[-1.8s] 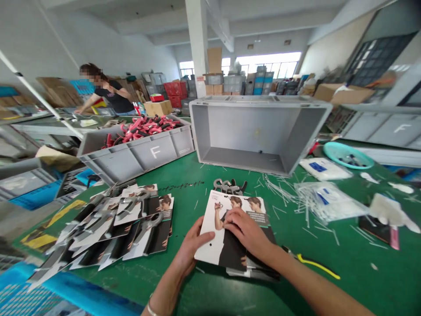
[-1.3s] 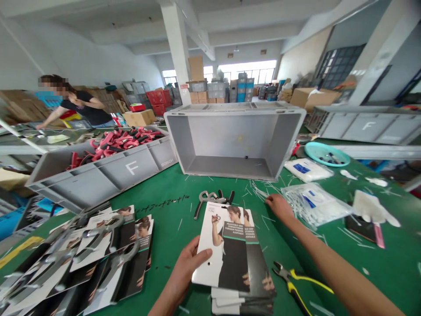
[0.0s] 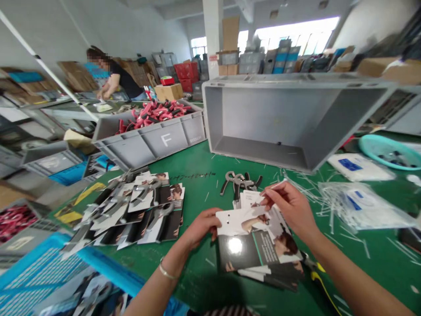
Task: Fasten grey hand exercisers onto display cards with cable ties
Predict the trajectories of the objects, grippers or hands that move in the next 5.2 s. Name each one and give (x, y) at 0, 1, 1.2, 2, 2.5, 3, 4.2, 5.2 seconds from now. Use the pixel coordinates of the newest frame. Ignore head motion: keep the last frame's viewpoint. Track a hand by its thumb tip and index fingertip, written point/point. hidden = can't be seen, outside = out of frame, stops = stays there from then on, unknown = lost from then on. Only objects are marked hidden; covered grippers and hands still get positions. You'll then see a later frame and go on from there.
printed display card: (245, 237) (245, 239) (244, 239) (243, 242) (243, 243) (247, 246) (266, 245) (266, 245)
grey hand exerciser: (238, 183) (238, 183) (238, 183) (238, 183) (238, 183) (238, 183) (261, 210) (263, 235)
white cable tie: (270, 190) (239, 211) (237, 211) (230, 216) (229, 218) (232, 217) (256, 256) hidden
left hand: (222, 227)/(227, 221) (219, 216)/(225, 220) (227, 226)/(226, 221) (227, 229)/(230, 223) (227, 228)/(225, 219) (228, 221)/(229, 215) (248, 213)/(252, 193) (264, 221)/(266, 222)
right hand: (268, 193)/(267, 196) (239, 212)/(237, 214) (238, 212)/(235, 214) (232, 215)/(232, 216) (234, 217)/(229, 220) (239, 218)/(238, 221) (288, 222)/(276, 226) (269, 224)/(267, 229)

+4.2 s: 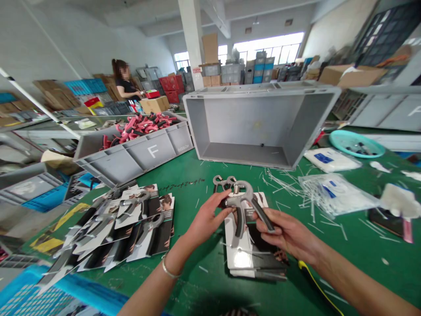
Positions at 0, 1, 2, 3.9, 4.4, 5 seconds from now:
grey hand exerciser: (245, 206) (249, 230) (250, 231) (244, 228) stops
left hand: (231, 211)/(234, 191) (248, 217)/(251, 217) (248, 218)/(249, 219) (240, 253)/(240, 250) (236, 247)/(236, 248) (239, 251)/(239, 248)
right hand: (265, 213)/(257, 219) (252, 219)/(251, 223) (251, 221)/(248, 223) (245, 250)/(251, 251) (247, 249)/(250, 256) (242, 251)/(245, 254)

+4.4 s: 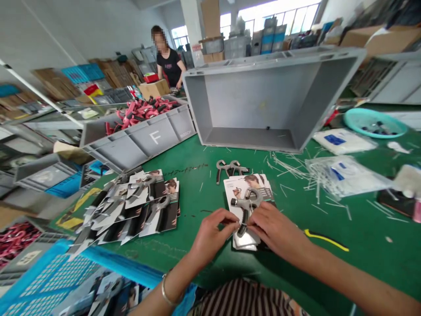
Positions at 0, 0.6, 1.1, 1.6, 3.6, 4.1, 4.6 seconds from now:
printed display card: (245, 212) (245, 212) (245, 212) (245, 212) (224, 216) (217, 207) (225, 209)
grey hand exerciser: (246, 209) (246, 209) (246, 209) (246, 209) (236, 211) (222, 203) (230, 206)
yellow-handled cutting pliers: (316, 237) (316, 237) (316, 237) (316, 237) hidden (277, 215) (256, 216)
white cable tie: (242, 225) (240, 224) (239, 224) (232, 226) hidden (220, 229) (233, 236)
left hand: (237, 224)/(238, 224) (240, 227)/(240, 224) (238, 224)/(241, 224) (237, 234)/(237, 223) (219, 220)/(225, 210) (214, 212)/(211, 203) (220, 214)/(215, 205)
right hand: (248, 225)/(251, 231) (243, 227)/(246, 230) (240, 227)/(245, 228) (238, 228)/(238, 230) unknown

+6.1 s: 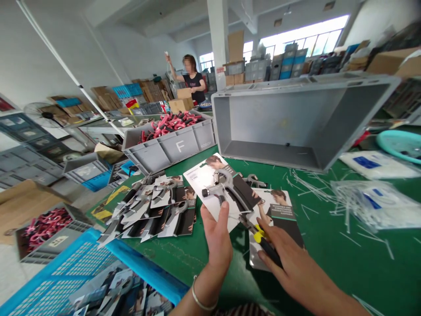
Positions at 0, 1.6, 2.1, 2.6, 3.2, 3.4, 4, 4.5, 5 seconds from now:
printed display card: (276, 226) (276, 226) (276, 226) (276, 226) (276, 226) (276, 226) (261, 217) (240, 223) (242, 224)
yellow-handled cutting pliers: (262, 237) hidden hidden hidden (327, 257) stops
white cable tie: hidden hidden hidden (313, 162) (275, 213) (274, 214) (304, 197) (250, 205) (248, 211)
left hand: (224, 204)/(217, 197) (256, 222)/(263, 217) unknown
right hand: (261, 249)/(258, 220) (307, 186)/(305, 188) unknown

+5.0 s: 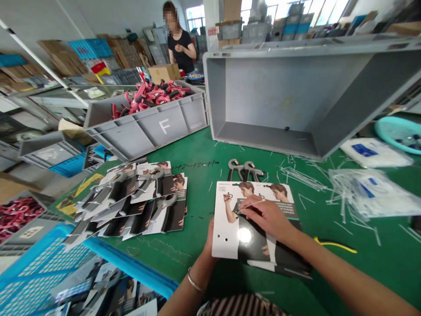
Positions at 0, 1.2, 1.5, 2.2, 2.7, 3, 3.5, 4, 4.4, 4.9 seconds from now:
printed display card: (239, 220) (239, 222) (240, 221) (258, 219) (263, 226) (272, 230) (253, 232) (253, 226) stops
white cable tie: (247, 207) (238, 213) (237, 217) hidden hidden hidden hidden hidden hidden hidden
white cable tie: hidden hidden hidden (299, 176) (305, 172) (309, 173) (281, 181) (252, 195) (242, 202) (238, 201)
right hand: (243, 209)/(241, 212) (246, 211)/(238, 214) (239, 218)/(238, 218) (300, 181)/(301, 181) (318, 178)/(308, 173) (310, 179)/(305, 178) (273, 183)/(269, 185) (249, 194)/(245, 193) (240, 203)/(237, 204) (241, 200)/(237, 204)

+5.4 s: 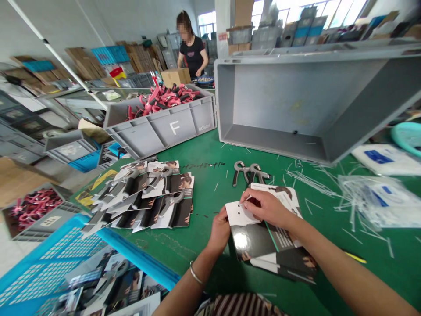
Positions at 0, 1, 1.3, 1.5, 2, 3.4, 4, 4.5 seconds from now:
printed display card: (258, 228) (259, 228) (262, 230) (257, 215) (277, 231) stops
grey hand exerciser: (257, 172) (257, 172) (257, 172) (257, 172) (254, 170) (278, 230) stops
white cable tie: hidden hidden hidden hidden hidden (286, 218) (281, 218) (278, 215)
white cable tie: (242, 205) (239, 210) (250, 203) (242, 222) (275, 249) hidden hidden hidden
left hand: (241, 216)/(243, 212) (226, 208)/(229, 203) (240, 205)/(240, 200) (241, 214)/(237, 206) (249, 236)/(243, 221) (281, 220)/(285, 219) (280, 219)/(283, 219) (278, 215)/(279, 217)
right hand: (245, 203)/(242, 204) (240, 212)/(240, 213) (260, 200)/(258, 203) (298, 178)/(293, 178) (247, 169)/(248, 168) (291, 223)/(287, 227) (284, 231)/(284, 238) (283, 222)/(279, 223)

